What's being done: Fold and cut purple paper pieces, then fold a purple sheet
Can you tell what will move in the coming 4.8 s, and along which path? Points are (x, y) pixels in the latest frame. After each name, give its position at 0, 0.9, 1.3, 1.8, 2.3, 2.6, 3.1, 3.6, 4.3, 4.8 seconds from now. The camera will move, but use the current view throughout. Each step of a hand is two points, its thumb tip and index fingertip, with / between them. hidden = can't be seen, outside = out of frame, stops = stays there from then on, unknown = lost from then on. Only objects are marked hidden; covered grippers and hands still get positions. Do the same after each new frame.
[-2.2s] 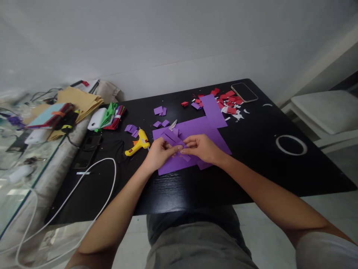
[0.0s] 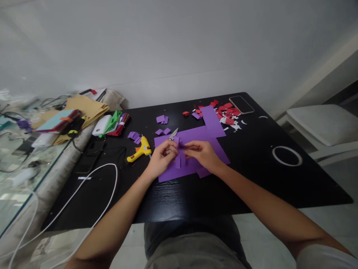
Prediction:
left hand: (180, 152)/(177, 148) (182, 150)/(180, 149) (179, 150)/(180, 150) (179, 150)/(180, 150) (180, 149)/(179, 152) (180, 151)/(180, 153) (184, 153)/(183, 155) (184, 154)/(182, 158) (180, 150)/(179, 154) (179, 150)/(178, 154)

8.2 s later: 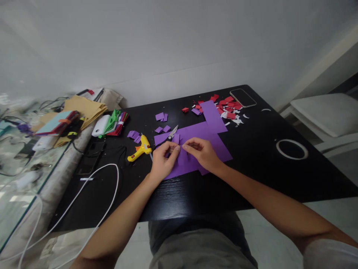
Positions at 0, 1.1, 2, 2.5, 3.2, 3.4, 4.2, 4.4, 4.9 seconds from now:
folded purple paper strip: (182, 151) (182, 151) (183, 148) (182, 149) (184, 145) (183, 147) (187, 152) (187, 156) (187, 146)
purple paper strip: hidden hidden hidden hidden hidden hidden (173, 144) (173, 147) (162, 140)
left hand: (180, 147)/(179, 150) (178, 146)/(178, 149) (183, 148)/(178, 143) (180, 145)/(177, 141) (182, 146)/(177, 146) (182, 147)/(179, 150) (180, 148)/(181, 148) (181, 151)/(181, 150) (166, 145)/(170, 137)
right hand: (181, 146)/(184, 147) (183, 146)/(183, 147) (185, 144)/(187, 142) (188, 145)/(183, 140) (187, 142)/(185, 139) (186, 144)/(184, 139) (184, 146)/(184, 146) (185, 144)/(182, 148) (186, 143)/(188, 144)

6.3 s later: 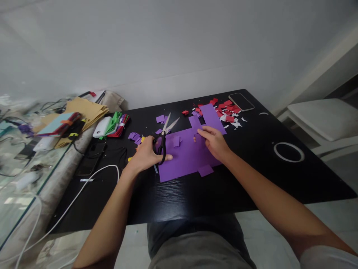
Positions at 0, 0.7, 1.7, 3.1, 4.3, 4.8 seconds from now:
folded purple paper strip: (196, 130) (192, 132) (191, 135) (191, 136) (193, 139) (193, 139)
black-handled scissors: (164, 134) (177, 145) stops
left hand: (169, 153)/(157, 147) (169, 158)/(164, 158) (170, 159)/(165, 160) (169, 161)/(165, 161) stops
right hand: (196, 130)/(197, 132) (193, 136)/(192, 136) stops

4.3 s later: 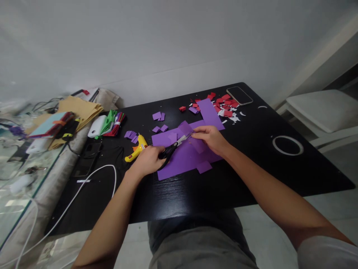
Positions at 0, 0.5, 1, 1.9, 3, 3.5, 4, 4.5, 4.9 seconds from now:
folded purple paper strip: (190, 135) (190, 136) (187, 135) (187, 132) (187, 128) stops
black-handled scissors: (175, 145) (175, 145) (168, 135) (168, 133) (178, 143) stops
left hand: (166, 158)/(161, 161) (167, 156)/(161, 161) (166, 149)/(157, 154) (170, 147)/(160, 151) (173, 156)/(166, 156) (175, 157)/(167, 159) (174, 157)/(166, 160) stops
right hand: (190, 135)/(189, 134) (190, 135)/(190, 134) (189, 138)/(192, 134) (192, 132)/(191, 127) stops

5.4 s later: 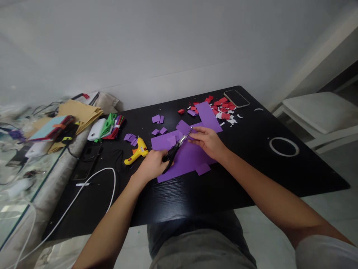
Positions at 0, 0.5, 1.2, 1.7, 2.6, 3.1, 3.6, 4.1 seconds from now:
folded purple paper strip: (185, 129) (185, 136) (184, 144) (186, 140) (188, 133) stops
black-handled scissors: (177, 145) (166, 135) (173, 142) (172, 139) (176, 142) stops
left hand: (173, 159)/(166, 165) (166, 149)/(158, 156) (172, 152)/(166, 152) (170, 153)/(166, 154) (174, 156)/(166, 157) (172, 158)/(166, 160) stops
right hand: (189, 135)/(191, 130) (187, 136)/(188, 130) (184, 144)/(183, 138) (186, 141)/(186, 134) (191, 131)/(193, 126) stops

